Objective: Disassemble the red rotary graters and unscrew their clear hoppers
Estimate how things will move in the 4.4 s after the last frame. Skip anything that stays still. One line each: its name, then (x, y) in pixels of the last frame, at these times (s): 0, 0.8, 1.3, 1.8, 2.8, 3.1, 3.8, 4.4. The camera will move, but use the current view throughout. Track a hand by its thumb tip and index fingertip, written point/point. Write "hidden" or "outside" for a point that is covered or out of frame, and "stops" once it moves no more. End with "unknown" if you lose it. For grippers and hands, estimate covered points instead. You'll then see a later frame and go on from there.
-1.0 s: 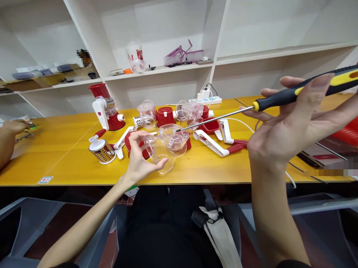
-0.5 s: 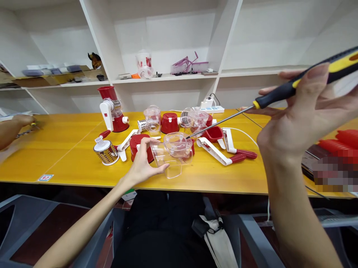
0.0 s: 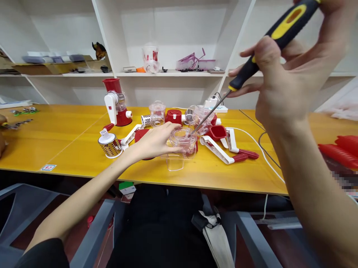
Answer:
black and yellow screwdriver: (255, 65) (259, 74) (279, 100) (295, 122) (211, 157) (215, 157) stops
clear plastic hopper housing: (176, 155) (175, 154) (175, 152) (176, 147) stops
round clear plastic mount: (183, 140) (182, 138) (184, 131) (177, 120) (176, 113) (178, 116) (189, 127) (191, 129)
left hand: (184, 150)/(182, 127) (189, 141)/(180, 127) (189, 140)/(184, 122) (182, 127)/(180, 118) (184, 102)/(174, 117) (191, 108)/(186, 113) (190, 133)/(194, 120) (188, 129)/(184, 133)
right hand: (270, 37)/(293, 2) (278, 44)/(306, 26) unknown

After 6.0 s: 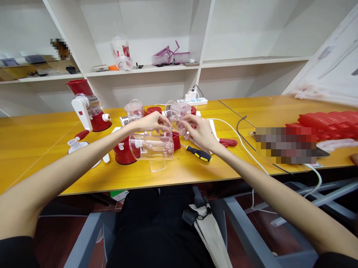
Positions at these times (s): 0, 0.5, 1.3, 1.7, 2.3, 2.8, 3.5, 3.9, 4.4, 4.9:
round clear plastic mount: (176, 127) (171, 126) (168, 130) (165, 129) (164, 132) (164, 132) (164, 130) (164, 130) (164, 115) (175, 117)
left hand: (171, 132)/(171, 132) (164, 133)/(168, 135) (164, 131)/(171, 129) (162, 128)/(163, 130) (162, 131)/(157, 137) (158, 133)/(155, 136) (159, 134)/(155, 136) (159, 132)/(158, 135) (157, 106)/(158, 112) (165, 148)/(167, 126)
right hand: (181, 122)/(180, 125) (175, 129)/(177, 127) (178, 143)/(175, 132) (173, 139)/(171, 128) (171, 143)/(168, 132) (172, 141)/(170, 131) (171, 138)/(171, 129) (170, 139)/(171, 130) (168, 120)/(170, 115) (180, 113)/(180, 114)

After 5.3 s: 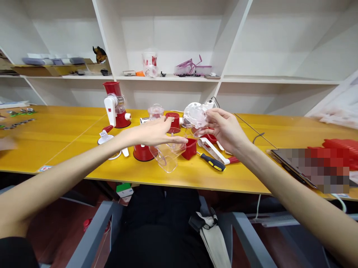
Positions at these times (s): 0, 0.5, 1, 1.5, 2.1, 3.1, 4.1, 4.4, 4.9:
clear plastic hopper housing: (168, 154) (166, 153) (166, 153) (166, 153) (165, 154) (178, 156) (175, 156) stops
round clear plastic mount: (196, 116) (174, 132) (177, 120) (174, 134) (172, 138) (172, 140) (177, 136) (177, 134) (172, 138)
left hand: (185, 142)/(174, 124) (175, 142)/(180, 125) (178, 121)/(177, 107) (178, 127)/(178, 129) (172, 125)/(172, 128) (179, 161)/(166, 137) (168, 134)/(179, 131) (166, 134)/(176, 132) (167, 148)/(164, 129)
right hand: (205, 112)/(199, 115) (179, 122)/(180, 129) (185, 116)/(184, 125) (178, 130)/(186, 128) (175, 132)/(181, 132) (180, 140)/(177, 144) (183, 134)/(178, 122) (174, 144)/(170, 123) (168, 144)/(163, 130)

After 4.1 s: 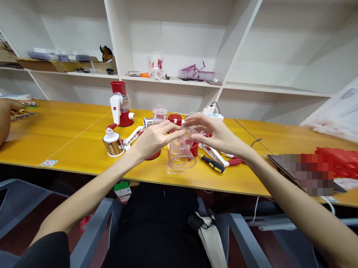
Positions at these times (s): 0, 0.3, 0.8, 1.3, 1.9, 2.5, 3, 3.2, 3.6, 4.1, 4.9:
clear plastic hopper housing: (180, 155) (181, 154) (179, 154) (174, 154) (176, 144) (176, 140) (176, 140) (175, 138) (171, 134) (170, 129) (170, 132)
round clear plastic mount: (182, 137) (182, 135) (177, 138) (176, 137) (178, 129) (176, 126) (176, 126) (176, 125) (172, 121) (169, 119) (169, 119)
red suction base: (152, 153) (152, 153) (152, 153) (152, 153) (152, 153) (152, 144) (154, 140) (154, 139) (152, 136) (152, 135) (148, 135)
red food pusher: (194, 149) (194, 149) (194, 149) (194, 149) (191, 147) (191, 149) (184, 146) (184, 144) (180, 141) (177, 136) (184, 136)
white crank with red grip: (217, 156) (217, 156) (217, 156) (217, 156) (217, 156) (217, 156) (217, 156) (217, 156) (217, 156) (217, 156) (206, 141)
left hand: (174, 134)/(185, 132) (172, 134)/(182, 132) (174, 147)/(170, 130) (175, 142)/(178, 138) (178, 133)/(178, 131) (157, 148)/(152, 132) (159, 145)/(155, 130) (159, 141)/(155, 128) (156, 138)/(152, 125) (162, 146)/(160, 126) (190, 149)/(195, 144)
right hand: (190, 134)/(185, 123) (181, 143)/(177, 123) (174, 143)/(169, 131) (199, 137)/(195, 126) (186, 153)/(189, 144) (184, 155)/(191, 138) (177, 148)/(182, 136) (177, 148)/(182, 137) (173, 145)/(179, 136) (172, 144)/(176, 133) (199, 140)/(206, 128)

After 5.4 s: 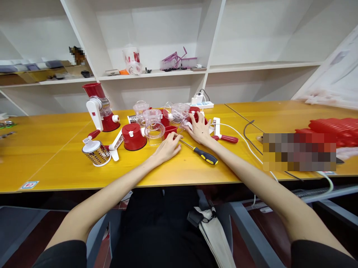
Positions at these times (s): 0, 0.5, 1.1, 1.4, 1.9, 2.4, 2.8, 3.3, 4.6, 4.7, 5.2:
black and yellow screwdriver: (202, 153) (202, 153) (202, 153) (203, 155) (207, 153) (214, 141) (212, 131) (216, 116) (213, 120) (213, 119) (219, 144)
white crank with red grip: (191, 128) (189, 126) (190, 129) (202, 137) stops
metal grater drum with white cap: (97, 153) (97, 153) (97, 153) (98, 153) (154, 160) (190, 138) (190, 131) (189, 131) (189, 131) (189, 131) hidden
red rotary grater with crank: (101, 112) (101, 112) (101, 112) (101, 112) (101, 112) (101, 112) (101, 112) (104, 113) (169, 139) stops
red food pusher: (93, 90) (93, 90) (93, 90) (93, 90) (93, 90) (93, 90) (93, 90) (93, 90) (170, 108) (167, 107) (174, 110)
left hand: (179, 145)/(183, 139) (178, 144)/(181, 141) (102, 155)/(82, 145) (103, 153)/(89, 144) (158, 167)/(147, 148) (193, 143)/(187, 130) (189, 135)/(187, 122) (106, 98)/(94, 105) (168, 138)/(156, 122) (167, 136)/(158, 121) (161, 148)/(155, 135)
right hand: (185, 127)/(191, 117) (186, 125)/(192, 115) (184, 128)/(189, 125) (179, 142)/(186, 140) (186, 143)/(188, 141) (200, 129)/(201, 134) (206, 112)/(202, 117) (214, 107)/(215, 117) (204, 112)/(199, 117) (207, 110)/(200, 118) (195, 138)/(202, 147)

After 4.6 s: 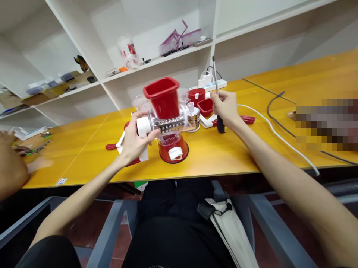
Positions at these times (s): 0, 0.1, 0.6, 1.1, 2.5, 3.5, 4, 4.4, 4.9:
black and yellow screwdriver: (218, 100) (218, 100) (226, 129) (238, 141) stops
red food pusher: (163, 97) (160, 97) (167, 99) (172, 99) (173, 100) (124, 90) (101, 160) (103, 156) (101, 154)
left hand: (158, 130)/(148, 115) (158, 129)/(150, 114) (156, 141)/(150, 129) (173, 163)/(159, 144) (180, 168)/(166, 138) (68, 78)/(133, 112) (108, 159)/(96, 151) (113, 158)/(96, 148) (110, 157)/(92, 145)
right hand: (206, 93)/(202, 100) (208, 90)/(204, 101) (195, 126)/(207, 135) (184, 136)/(184, 135) (179, 141)/(176, 135) (181, 141)/(177, 136) unknown

